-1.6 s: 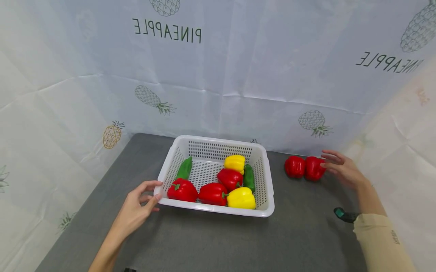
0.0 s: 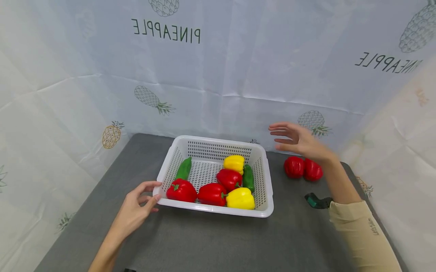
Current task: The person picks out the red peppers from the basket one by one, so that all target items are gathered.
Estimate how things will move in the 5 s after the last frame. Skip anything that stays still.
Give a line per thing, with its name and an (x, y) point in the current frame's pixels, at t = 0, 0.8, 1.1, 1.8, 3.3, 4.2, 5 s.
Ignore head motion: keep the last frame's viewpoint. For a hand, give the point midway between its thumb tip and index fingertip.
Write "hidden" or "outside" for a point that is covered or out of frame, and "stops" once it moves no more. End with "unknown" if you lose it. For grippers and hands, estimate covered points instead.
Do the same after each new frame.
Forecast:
red bell pepper: (181, 191) (181, 191) (181, 191) (181, 191) (182, 189) (187, 172) (215, 157)
right hand: (274, 138) (232, 144) (216, 150) (186, 175) (179, 191) (187, 171) (215, 149)

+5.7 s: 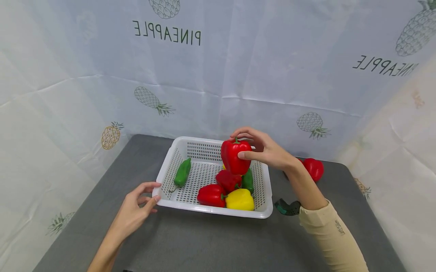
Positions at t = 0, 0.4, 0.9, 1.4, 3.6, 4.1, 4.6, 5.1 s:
red bell pepper: (236, 156) (246, 159) (262, 161) (288, 162) (335, 176) stops
right hand: (236, 148) (247, 151) (266, 155) (294, 156) (342, 168) (338, 167) stops

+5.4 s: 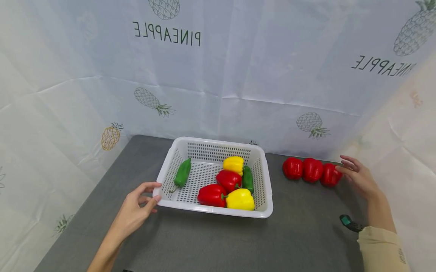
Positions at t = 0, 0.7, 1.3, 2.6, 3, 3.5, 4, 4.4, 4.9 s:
red bell pepper: (213, 196) (213, 196) (213, 196) (213, 196) (213, 196) (213, 196) (204, 195) (201, 192) (200, 193)
right hand: (340, 161) (327, 145) (296, 139) (225, 152) (214, 169) (208, 184) (201, 185) (199, 185) (197, 190)

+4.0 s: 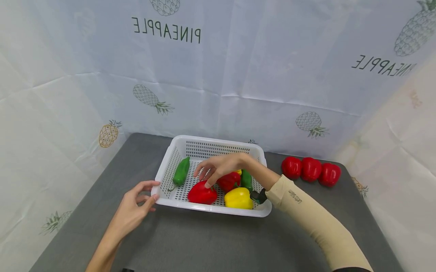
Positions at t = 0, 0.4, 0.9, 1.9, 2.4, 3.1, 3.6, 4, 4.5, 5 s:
red bell pepper: (202, 193) (200, 191) (198, 192) (193, 193) (196, 188) (205, 166) (223, 155) (234, 157) (250, 160) (264, 162)
right hand: (200, 184) (198, 184) (196, 189) (192, 194) (194, 187) (207, 165) (227, 154) (241, 156) (259, 158) (273, 160)

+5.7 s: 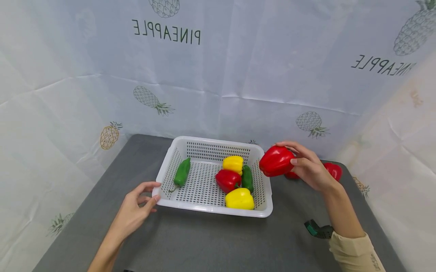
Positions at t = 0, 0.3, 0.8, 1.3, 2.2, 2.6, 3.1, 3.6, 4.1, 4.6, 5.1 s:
red bell pepper: (277, 161) (282, 161) (286, 165) (293, 170) (299, 177) (300, 181) (299, 186) (298, 188) stops
right hand: (286, 156) (287, 157) (290, 161) (298, 168) (303, 177) (304, 180) (303, 186) stops

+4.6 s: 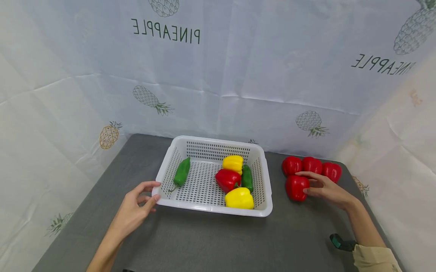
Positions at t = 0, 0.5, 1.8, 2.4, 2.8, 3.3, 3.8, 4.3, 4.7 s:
red bell pepper: (228, 180) (228, 180) (228, 180) (228, 180) (228, 180) (228, 180) (223, 179) (213, 178) (210, 179)
right hand: (303, 186) (304, 184) (284, 163) (261, 160) (247, 161) (231, 168) (224, 171) (214, 170) (209, 173)

